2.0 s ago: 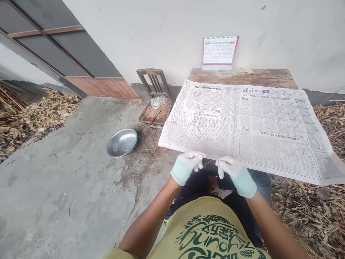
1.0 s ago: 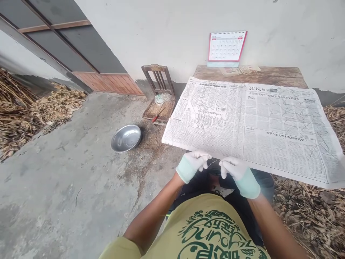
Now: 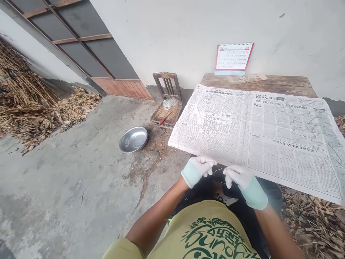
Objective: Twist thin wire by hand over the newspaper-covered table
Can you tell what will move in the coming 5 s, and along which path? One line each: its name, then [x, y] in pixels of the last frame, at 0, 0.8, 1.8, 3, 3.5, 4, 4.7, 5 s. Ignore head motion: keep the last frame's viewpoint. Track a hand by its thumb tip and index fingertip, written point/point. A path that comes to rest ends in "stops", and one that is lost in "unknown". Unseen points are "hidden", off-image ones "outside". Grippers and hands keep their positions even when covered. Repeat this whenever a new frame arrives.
left hand: [215, 162]/[217, 165] [217, 164]/[218, 167] stops

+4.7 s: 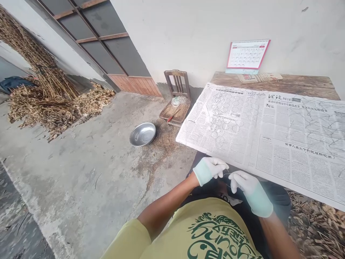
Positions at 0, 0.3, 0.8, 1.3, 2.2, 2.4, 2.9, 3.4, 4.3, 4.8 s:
thin metal wire: [227, 173] [227, 172] [227, 171] [226, 168] [227, 168] [227, 167] [233, 165] [232, 172] [227, 164] [229, 164]
left hand: [227, 167]/[229, 170] [225, 166]/[227, 168] [224, 161]/[225, 164] [226, 154]/[225, 158] [227, 156]/[226, 159] [225, 155]/[226, 157] [225, 164]/[230, 159] [232, 171]/[235, 174] [227, 161]/[224, 167] [227, 161]/[227, 159]
right hand: [233, 175]/[233, 185] [234, 177]/[230, 182] [233, 175]/[229, 179] [235, 173]/[229, 177] [235, 172]/[228, 175] [236, 173]/[229, 174] [238, 167]/[232, 169] [231, 172]/[235, 179] [234, 169]/[229, 171] [236, 161]/[233, 161]

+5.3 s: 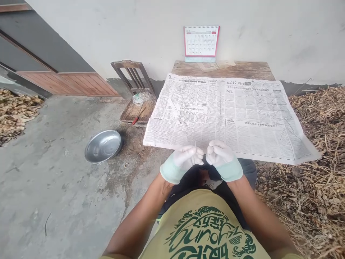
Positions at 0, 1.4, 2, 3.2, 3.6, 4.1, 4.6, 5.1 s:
thin metal wire: [204, 153] [202, 153] [201, 154] [197, 155] [196, 155] [198, 155] stops
left hand: [198, 149]/[201, 156] [194, 153]/[197, 163] [192, 155]/[195, 159] [197, 163]/[197, 170] [196, 161]/[196, 168] [198, 163]/[198, 170] [195, 161]/[198, 167] [198, 163]/[199, 169]
right hand: [210, 147]/[210, 145] [208, 145]/[206, 143] [208, 145]/[205, 141] [204, 147]/[203, 148] [205, 147]/[204, 146] [204, 146]/[202, 146] stops

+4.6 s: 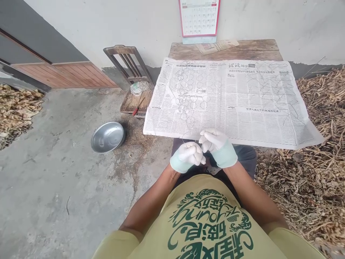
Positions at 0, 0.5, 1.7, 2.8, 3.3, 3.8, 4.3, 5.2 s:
thin metal wire: [197, 142] [198, 143] [202, 141] [194, 146] [191, 151] [190, 151] [188, 151] [197, 142]
left hand: [194, 147]/[198, 154] [197, 149]/[198, 156] [199, 146]/[200, 152] [191, 134]/[192, 128] [194, 129]/[194, 136] [194, 136]/[196, 135] [192, 134]/[194, 132] [196, 138]/[188, 152]
right hand: [203, 133]/[201, 133] [201, 134]/[200, 134] [205, 129]/[200, 132] [206, 139]/[202, 144] [204, 142]/[198, 144] [202, 140]/[196, 147] [201, 140]/[197, 147] [205, 137]/[200, 141]

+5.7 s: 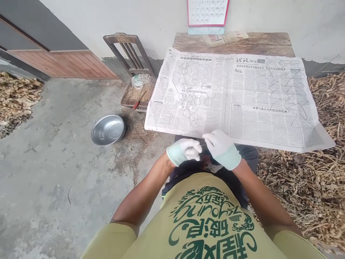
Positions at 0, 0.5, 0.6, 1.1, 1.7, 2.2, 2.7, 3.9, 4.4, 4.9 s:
thin metal wire: [203, 145] [205, 144] [205, 144] [205, 147] [204, 149] [205, 151] [205, 155] [209, 140] [209, 147] [208, 147]
left hand: [201, 146]/[192, 152] [201, 147]/[206, 153] [201, 148]/[206, 154] [198, 151]/[202, 156] [195, 157]/[198, 162] [197, 159]/[198, 162] [200, 158]/[198, 167] [198, 139]/[199, 142] [200, 142]/[197, 151] [206, 147]/[206, 155]
right hand: [207, 137]/[203, 142] [208, 136]/[204, 141] [209, 136]/[204, 140] [211, 135]/[205, 138] [213, 135]/[208, 139] [213, 137]/[208, 139] [212, 140]/[209, 146] [219, 131]/[212, 132] [218, 136]/[211, 137] unknown

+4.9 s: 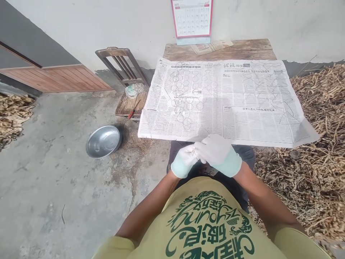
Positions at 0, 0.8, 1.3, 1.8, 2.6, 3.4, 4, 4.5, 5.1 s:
left hand: [200, 150]/[201, 158] [204, 156]/[208, 165] [190, 146]/[195, 164] [193, 150]/[193, 167] [194, 145]/[198, 146] [192, 141]/[191, 134] [183, 135]/[183, 129] [173, 126]/[175, 122] [190, 128]/[187, 126]

